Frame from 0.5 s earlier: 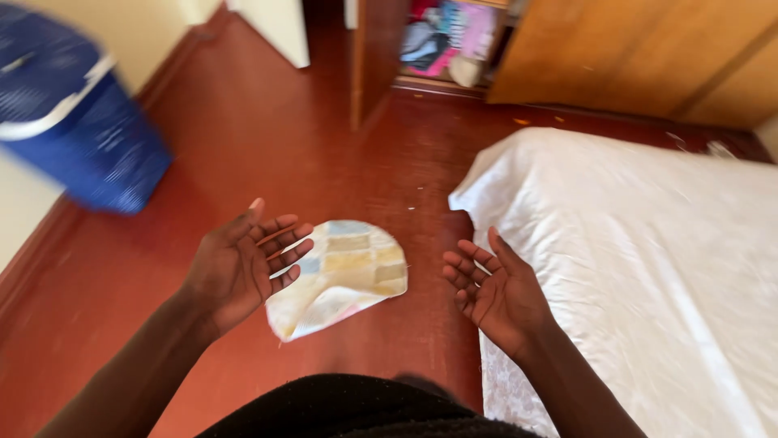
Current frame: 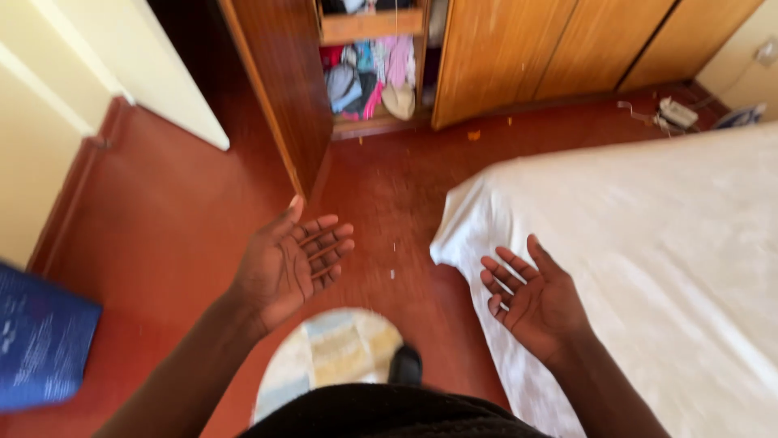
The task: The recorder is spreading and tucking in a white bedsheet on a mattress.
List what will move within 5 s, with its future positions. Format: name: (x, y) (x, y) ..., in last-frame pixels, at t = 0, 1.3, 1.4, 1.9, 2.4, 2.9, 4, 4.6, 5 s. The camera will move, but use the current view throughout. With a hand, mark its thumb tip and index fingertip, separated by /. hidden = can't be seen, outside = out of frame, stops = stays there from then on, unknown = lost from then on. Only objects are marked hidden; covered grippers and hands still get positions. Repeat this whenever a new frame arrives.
left hand: (290, 194)/(330, 218) outside outside outside outside outside outside outside outside
right hand: (532, 238)/(498, 251) (590, 64)/(571, 77) (604, 61)/(586, 74) outside outside outside outside outside outside

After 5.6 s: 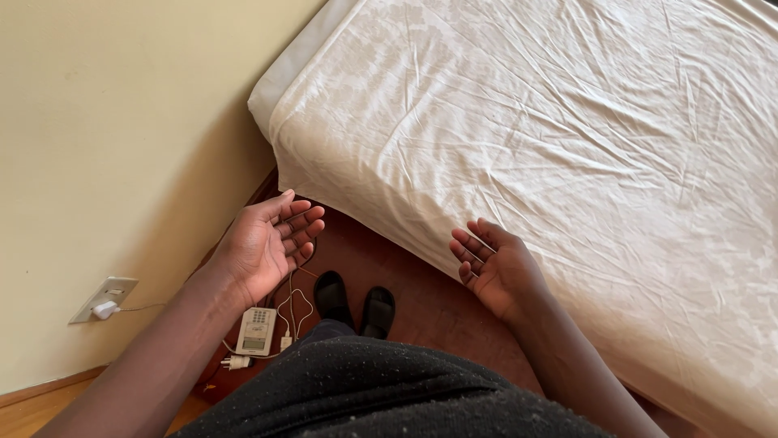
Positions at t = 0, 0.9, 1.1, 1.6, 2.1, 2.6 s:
left hand: (289, 192)/(305, 206) (370, 340)/(375, 340) (348, 323)/(357, 325) (366, 256)/(374, 265) (370, 278)/(378, 284) (295, 198)/(307, 207)
right hand: (482, 226)/(473, 229) (569, 367)/(557, 365) (528, 335)/(515, 334) (505, 280)/(487, 281) (528, 304)/(512, 306) (437, 231)/(429, 236)

